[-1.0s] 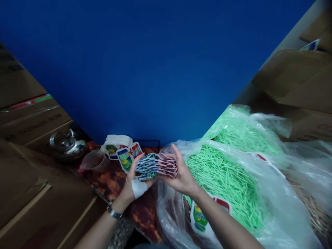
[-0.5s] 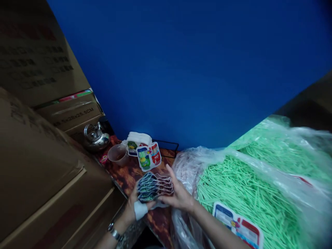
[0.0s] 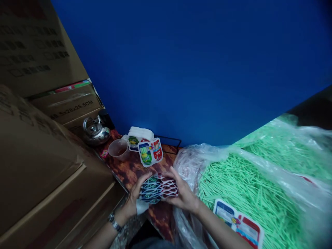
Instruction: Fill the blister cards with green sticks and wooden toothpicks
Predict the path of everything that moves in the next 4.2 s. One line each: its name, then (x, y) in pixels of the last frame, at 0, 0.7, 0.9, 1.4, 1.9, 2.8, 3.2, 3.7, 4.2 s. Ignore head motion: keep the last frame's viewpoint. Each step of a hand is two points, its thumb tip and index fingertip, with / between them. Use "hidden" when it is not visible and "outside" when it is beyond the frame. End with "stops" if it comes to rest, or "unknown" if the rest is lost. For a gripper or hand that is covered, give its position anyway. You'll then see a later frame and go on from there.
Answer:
stack of blister cards: (158, 189) (159, 189) (157, 186) (156, 186) (155, 185) (154, 184) (153, 184) (155, 184) (161, 180)
left hand: (153, 199)/(150, 175) (155, 200)/(151, 173) (155, 197)/(151, 173) (155, 194)/(152, 173) (155, 193)/(152, 174) stops
right hand: (163, 202)/(172, 168) (166, 202)/(164, 177) (165, 193)/(152, 191) (161, 196)/(150, 196) (158, 197)/(150, 190) (159, 193)/(152, 188) (152, 195)/(150, 184) (156, 195)/(153, 172) (169, 194)/(176, 157)

